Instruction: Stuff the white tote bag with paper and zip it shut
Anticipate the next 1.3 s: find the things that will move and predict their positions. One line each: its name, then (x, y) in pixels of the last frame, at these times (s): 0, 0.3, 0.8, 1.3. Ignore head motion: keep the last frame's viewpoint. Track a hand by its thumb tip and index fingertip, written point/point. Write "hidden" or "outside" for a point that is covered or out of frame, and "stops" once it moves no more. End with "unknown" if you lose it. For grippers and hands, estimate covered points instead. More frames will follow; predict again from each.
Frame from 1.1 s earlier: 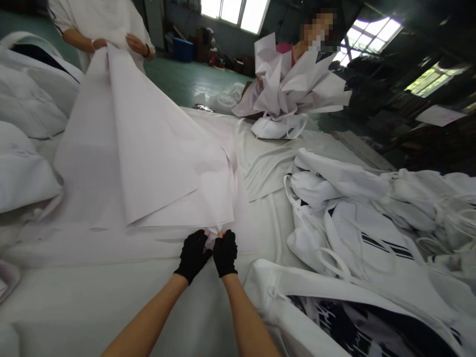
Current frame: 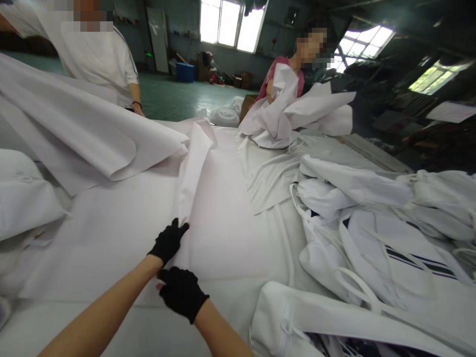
large sheet of stuffing paper: (190, 188) (172, 207) (166, 198) hidden
left hand: (185, 235)/(188, 220) (150, 227)/(149, 216) (162, 226)/(158, 209) unknown
right hand: (158, 279)/(158, 269) (241, 259)/(247, 261) (234, 256)/(236, 258) (239, 256)/(248, 259)

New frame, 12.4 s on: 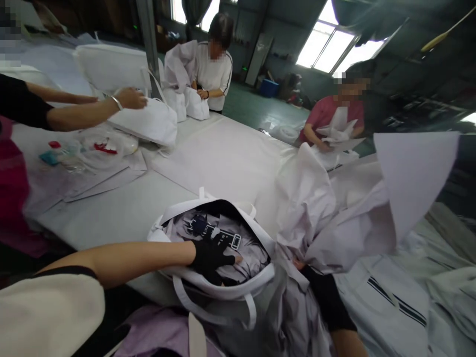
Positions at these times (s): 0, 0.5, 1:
white tote bag with dark lining: (212, 253) (208, 260) (204, 267)
large sheet of stuffing paper: (342, 213) (258, 206) (185, 200)

